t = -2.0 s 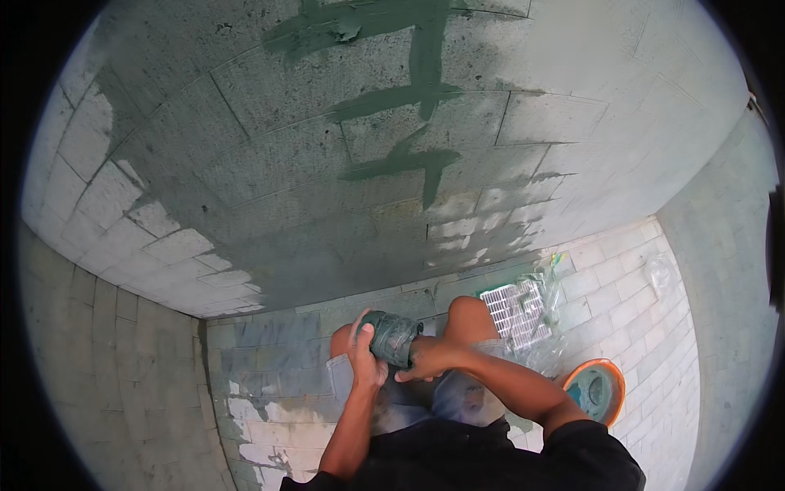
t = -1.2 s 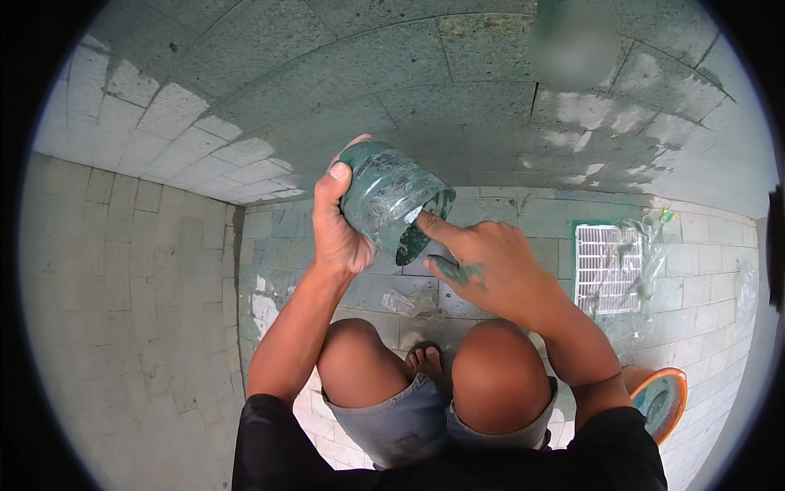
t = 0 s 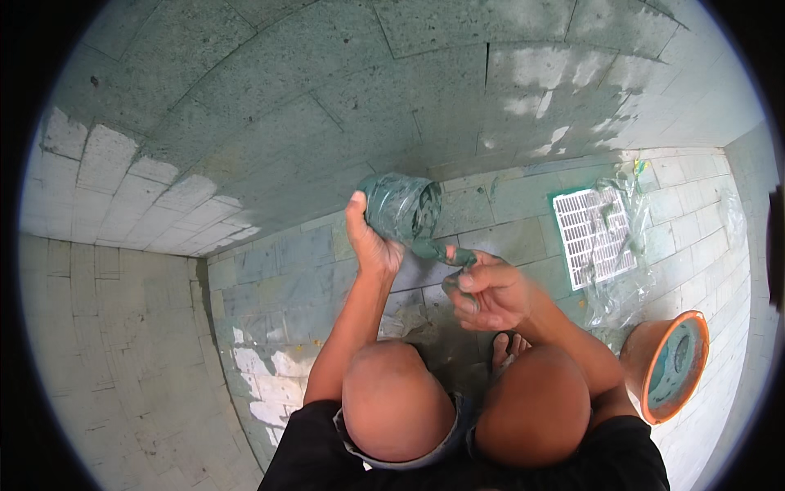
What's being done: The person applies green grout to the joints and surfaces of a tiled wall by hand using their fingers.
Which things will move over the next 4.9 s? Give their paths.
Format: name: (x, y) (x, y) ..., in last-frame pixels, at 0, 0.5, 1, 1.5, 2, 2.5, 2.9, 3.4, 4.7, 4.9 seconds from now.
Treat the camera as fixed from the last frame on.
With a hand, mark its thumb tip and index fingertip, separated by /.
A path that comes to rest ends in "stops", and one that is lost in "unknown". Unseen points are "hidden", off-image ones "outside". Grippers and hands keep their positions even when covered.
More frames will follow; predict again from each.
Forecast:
cut plastic cup of green grout: (401, 210) (374, 301) (360, 308) (380, 318) (393, 314) stops
left hand: (349, 194)/(381, 184) (338, 290)/(365, 279) (326, 298)/(350, 288) (346, 308)/(370, 298) (359, 303)/(385, 293) unknown
right hand: (462, 289)/(429, 261) (456, 107)/(515, 65) (426, 118)/(487, 69) (482, 77)/(500, 56) (501, 94)/(489, 65) (478, 102)/(483, 69) (487, 118)/(482, 75) (492, 88)/(492, 60) (494, 141)/(480, 83) (495, 133)/(487, 87)

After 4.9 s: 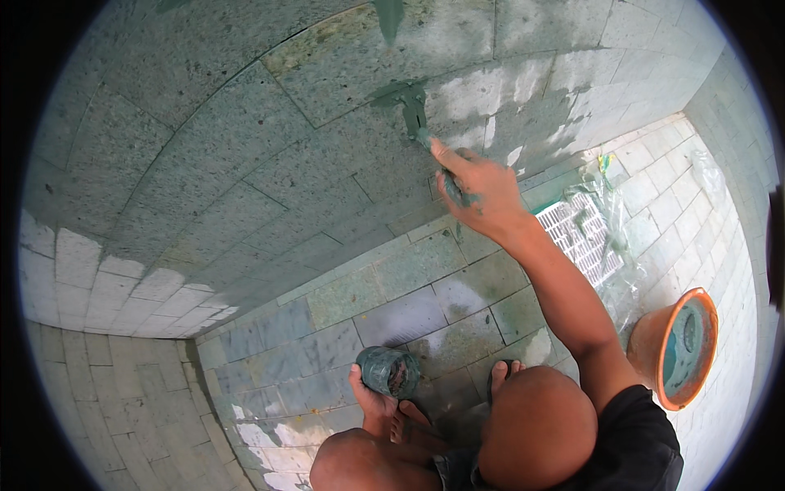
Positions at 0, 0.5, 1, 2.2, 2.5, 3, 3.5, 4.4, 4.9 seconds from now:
cut plastic cup of green grout: (388, 372) (367, 358) (367, 303) (341, 344) (345, 323) (357, 321) stops
left hand: (349, 365)/(374, 352) (328, 352)/(358, 337) (320, 279)/(352, 276) (301, 331)/(326, 325) (303, 310)/(330, 302) (313, 307)/(346, 297) (317, 305)/(351, 298) (301, 313)/(334, 302) (310, 311)/(345, 301)
right hand: (445, 178)/(426, 132) (449, 202)/(429, 163) (416, 328)/(384, 291) (379, 385)/(357, 356) (410, 360)/(385, 329) (428, 186)/(417, 119) (425, 215)/(422, 154) (485, 82)/(432, 73) (441, 164)/(417, 113)

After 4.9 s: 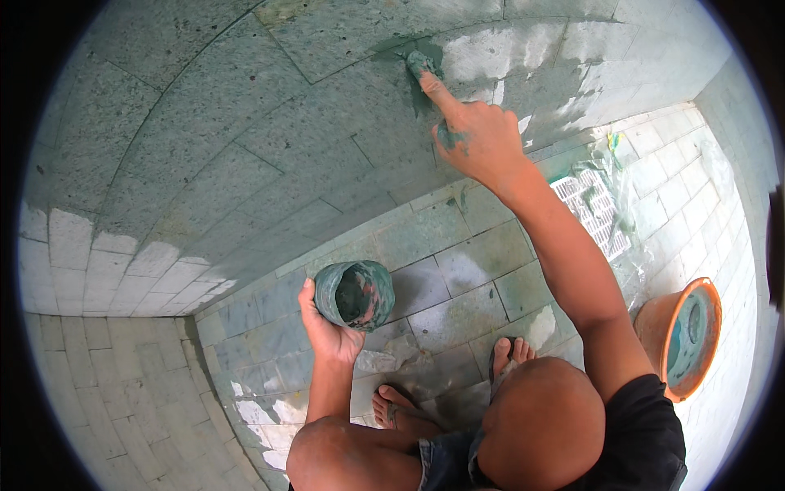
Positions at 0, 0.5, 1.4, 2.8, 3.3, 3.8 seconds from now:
cut plastic cup of green grout: (355, 296) (356, 296) (359, 296) (352, 300) (345, 307) (343, 311)
left hand: (306, 280)/(343, 269) (305, 280)/(345, 270) (309, 280)/(349, 269) (300, 285)/(338, 272) (296, 292)/(331, 280) (290, 297)/(326, 283)
right hand: (446, 127)/(421, 73) (453, 133)/(448, 75) (452, 151)/(427, 87) (384, 132)/(433, 57) (315, 144)/(374, 66) (375, 123)/(354, 77)

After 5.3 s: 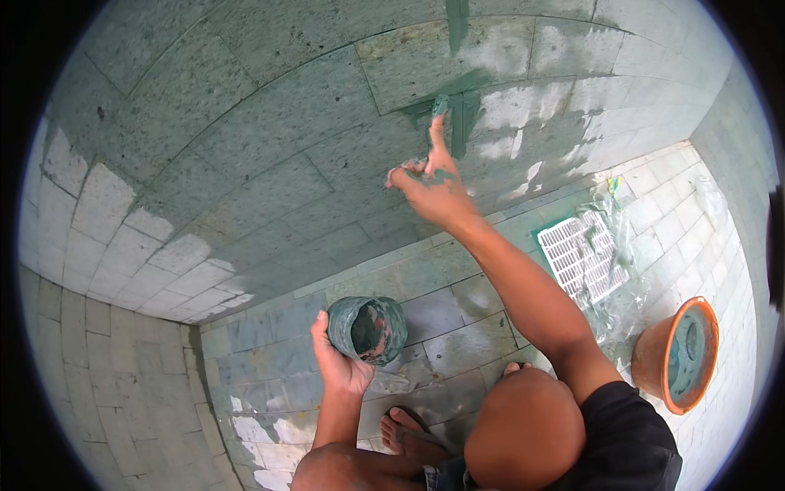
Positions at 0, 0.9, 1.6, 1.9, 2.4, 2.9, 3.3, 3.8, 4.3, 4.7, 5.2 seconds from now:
cut plastic cup of green grout: (367, 330) (368, 331) (349, 326) (287, 313) (206, 331) (252, 273) (255, 281) (294, 266) (353, 266) (360, 255) (379, 238)
left hand: (318, 312)/(356, 303) (318, 312)/(355, 302) (297, 313)/(337, 299) (238, 298)/(271, 285) (166, 328)/(212, 286) (202, 269)/(239, 237) (197, 273)/(237, 240) (220, 243)/(283, 228) (310, 231)/(313, 211) (311, 216)/(320, 205) (322, 207)/(338, 196)
right hand: (394, 174)/(441, 118) (422, 97)/(424, 116) (508, 72)/(468, 79) (431, 157)/(478, 123) (335, 204)/(364, 136) (373, 176)/(411, 118) (412, 156)/(450, 114) (420, 250)/(398, 204) (363, 342)/(383, 329) (369, 348)/(391, 329) (399, 333)/(387, 285)

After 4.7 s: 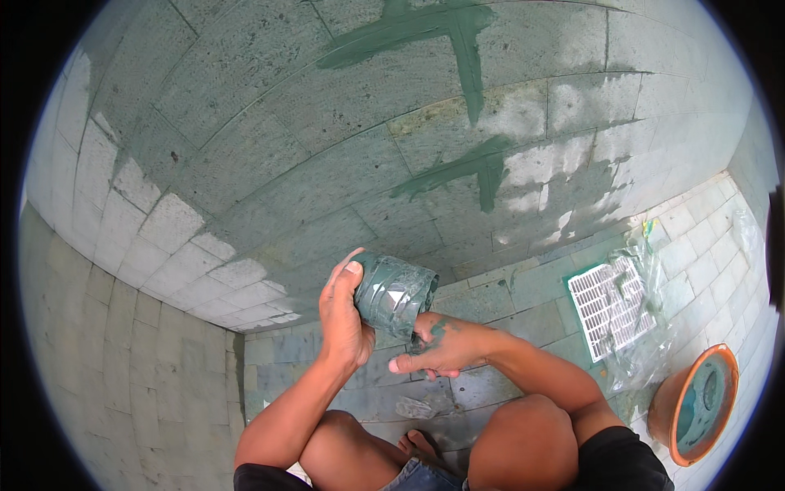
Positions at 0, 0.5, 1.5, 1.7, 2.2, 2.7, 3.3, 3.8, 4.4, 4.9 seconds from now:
cut plastic cup of green grout: (394, 296) (411, 283) (365, 263) (360, 274) (326, 299) (335, 301) (299, 317) (309, 287) (353, 276) (350, 277)
left hand: (355, 262)/(365, 251) (365, 255)/(381, 244) (310, 261)/(345, 247) (303, 266)/(346, 250) (266, 289)/(312, 272) (277, 284)/(323, 269) (245, 303)/(286, 284) (258, 286)/(292, 263) (289, 262)/(339, 246) (287, 265)/(335, 246)
right hand: (390, 371)/(414, 359) (414, 362)/(415, 321) (413, 203)/(408, 172) (327, 125)/(362, 52) (444, 162)/(483, 112) (385, 208)/(400, 146) (403, 187)/(427, 127) (429, 166)/(468, 108) (431, 184)/(448, 119) (393, 195)/(406, 128)

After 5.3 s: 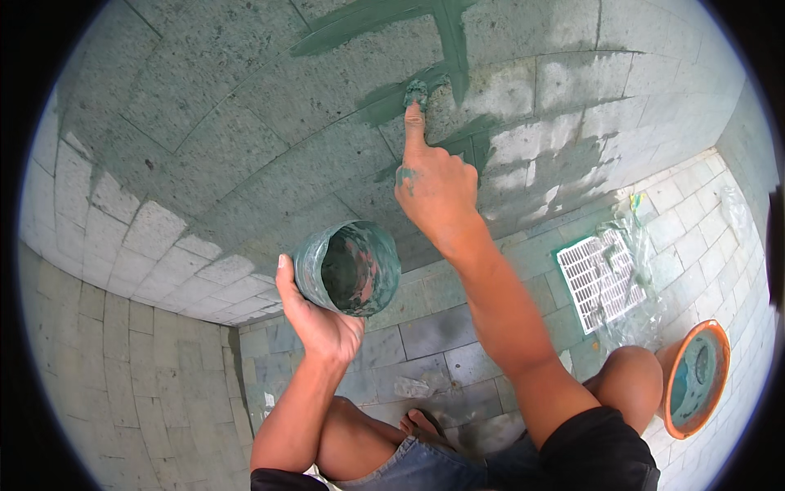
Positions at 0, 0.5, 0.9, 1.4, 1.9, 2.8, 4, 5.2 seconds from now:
cut plastic cup of green grout: (348, 269) (340, 273) (345, 275) (340, 278) (345, 272) (320, 261) (322, 250) (295, 248)
left hand: (280, 258)/(332, 236) (273, 261)/(325, 239) (273, 260)/(330, 239) (268, 264)/(324, 242) (273, 259)/(329, 236) (268, 249)/(298, 236) (276, 249)/(308, 233) (245, 253)/(266, 237)
right hand: (409, 177)/(417, 107) (394, 171)/(397, 104) (423, 153)/(439, 87) (402, 172)/(407, 104) (412, 165)/(427, 95) (408, 349)/(363, 301) (366, 325)/(335, 270) (346, 343)/(340, 271)

